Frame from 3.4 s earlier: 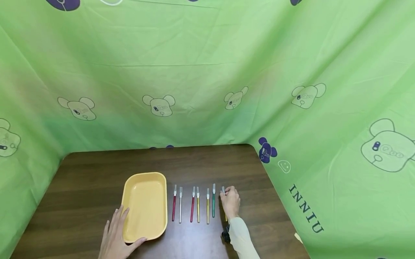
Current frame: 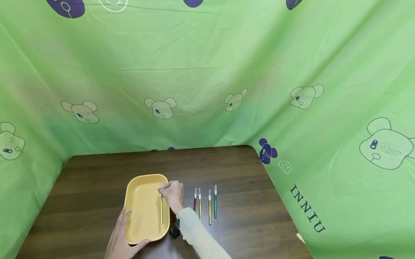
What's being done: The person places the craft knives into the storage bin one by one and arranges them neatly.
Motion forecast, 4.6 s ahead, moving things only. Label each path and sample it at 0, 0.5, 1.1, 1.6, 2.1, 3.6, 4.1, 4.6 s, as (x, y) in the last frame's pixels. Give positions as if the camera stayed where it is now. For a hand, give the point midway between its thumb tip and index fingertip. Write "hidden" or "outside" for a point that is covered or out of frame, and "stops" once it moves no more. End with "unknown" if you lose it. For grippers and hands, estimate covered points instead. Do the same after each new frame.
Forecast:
gold craft knife: (161, 205) (157, 210) (156, 219) (157, 220) (158, 221) (159, 217) stops
right hand: (171, 190) (166, 196) (166, 200) unknown

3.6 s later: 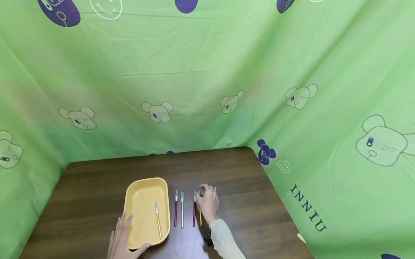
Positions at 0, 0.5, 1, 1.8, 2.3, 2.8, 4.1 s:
green craft knife: hidden hidden (215, 205) (216, 205) (216, 204) (213, 201) (174, 200)
right hand: (209, 190) (222, 193) (225, 193) (227, 196) (227, 196) (223, 192) (186, 191)

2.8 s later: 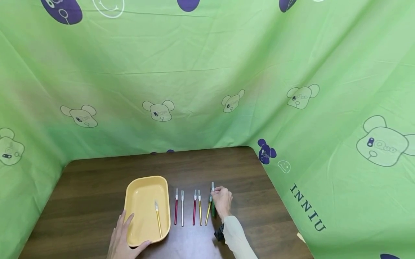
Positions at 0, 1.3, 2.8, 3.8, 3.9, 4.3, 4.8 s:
green craft knife: (213, 200) (175, 199) (145, 219) (149, 223) stops
right hand: (223, 191) (186, 189) (155, 206) unknown

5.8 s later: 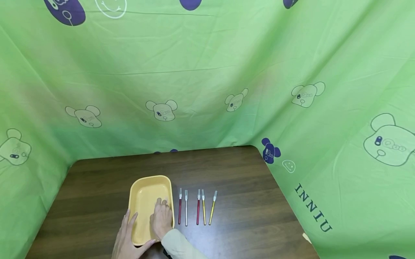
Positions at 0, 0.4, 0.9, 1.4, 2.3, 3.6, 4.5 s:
right hand: (169, 209) (168, 207) (169, 203) (179, 197) (216, 192) (229, 196) (222, 196)

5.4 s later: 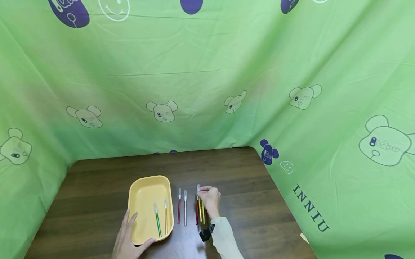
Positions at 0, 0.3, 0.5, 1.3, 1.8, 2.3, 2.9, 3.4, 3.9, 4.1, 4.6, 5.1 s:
gold craft knife: (200, 203) (193, 203) (189, 202) (172, 206) (161, 209) (154, 214) (149, 221) (150, 222) (151, 223) stops
right hand: (210, 192) (204, 191) (199, 190) (181, 193) (170, 197) (165, 201) (160, 209) (160, 211) stops

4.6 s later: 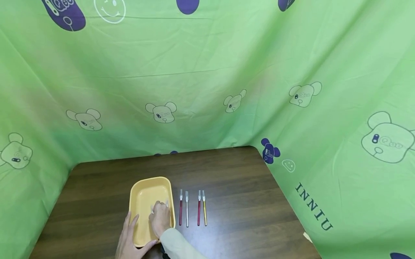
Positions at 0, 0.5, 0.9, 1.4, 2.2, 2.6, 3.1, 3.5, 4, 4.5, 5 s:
right hand: (165, 213) (164, 213) (163, 213) (163, 210) (164, 204) (170, 201) (177, 197) (184, 194) (193, 195) (199, 197) (204, 200)

